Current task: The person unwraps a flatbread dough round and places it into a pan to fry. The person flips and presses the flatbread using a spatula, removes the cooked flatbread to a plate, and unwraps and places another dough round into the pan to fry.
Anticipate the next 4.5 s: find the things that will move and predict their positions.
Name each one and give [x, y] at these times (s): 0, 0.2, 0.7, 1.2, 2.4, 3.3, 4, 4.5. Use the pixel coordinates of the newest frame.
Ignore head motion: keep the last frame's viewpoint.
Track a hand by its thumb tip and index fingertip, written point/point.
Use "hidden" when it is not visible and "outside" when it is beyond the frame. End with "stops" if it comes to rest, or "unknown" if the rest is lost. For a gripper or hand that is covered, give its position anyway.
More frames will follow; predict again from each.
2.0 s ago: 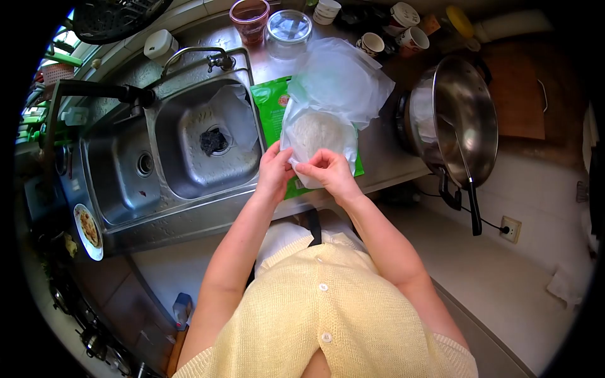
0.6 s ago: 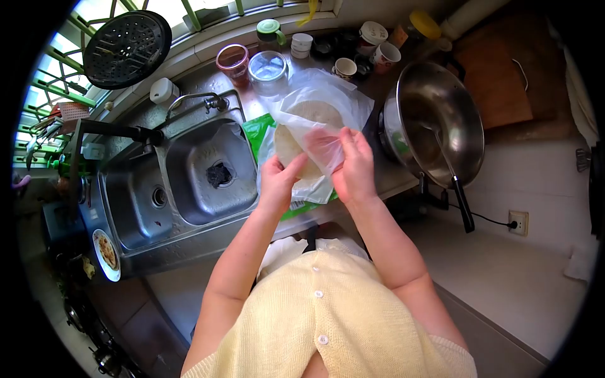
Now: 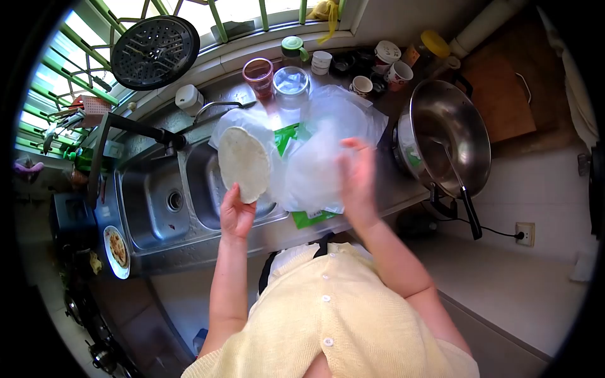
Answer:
flatbread dough round: [243, 163] [275, 168] [249, 156] [449, 128] [461, 153] [444, 155] [446, 162] [449, 168]
metal spatula with black handle: [461, 185] [461, 185] [461, 185] [491, 193] [472, 193] [465, 191] [464, 194] [469, 196]
translucent plastic sheet: [317, 168] [329, 114] stops
translucent plastic sheet: [251, 146] [287, 150] [329, 154] [342, 174] stops
left hand: [233, 186]/[239, 173] [256, 187]/[267, 175] [221, 174]/[225, 160] [445, 118]/[438, 100] [340, 192]/[341, 171] [354, 210]/[362, 197] [345, 217]/[351, 208] [355, 225]/[360, 217]
right hand: [333, 157]/[348, 142] [285, 208]/[290, 179] [361, 156]/[375, 135] [493, 218]/[496, 208] [479, 223]/[480, 210] [468, 222]/[470, 208] [460, 221]/[465, 208] [469, 221]/[471, 209]

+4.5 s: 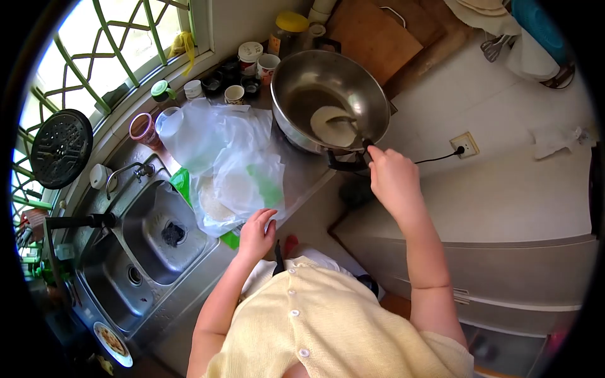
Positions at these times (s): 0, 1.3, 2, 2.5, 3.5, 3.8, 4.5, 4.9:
flatbread dough round: [333, 126] hidden hidden [322, 113] stops
metal spatula with black handle: [364, 140] [305, 172] [263, 160] [276, 146] [379, 162] [377, 160] [380, 156] [382, 145]
translucent plastic sheet: [249, 181] [249, 181] [249, 181] [246, 182] [277, 175] stops
left hand: [273, 222]/[275, 212] [259, 214]/[255, 211] [267, 214]/[263, 208] [245, 202]/[236, 188] [206, 222]/[196, 237] [194, 222]/[193, 228] [209, 196]/[206, 199] [203, 200]/[195, 202]
right hand: [375, 163]/[372, 151] [326, 198]/[322, 189] [266, 180]/[263, 174] [261, 206]/[284, 182] [391, 192]/[392, 191] [389, 190]/[389, 190] [394, 181]/[392, 184] [394, 164]/[389, 154]

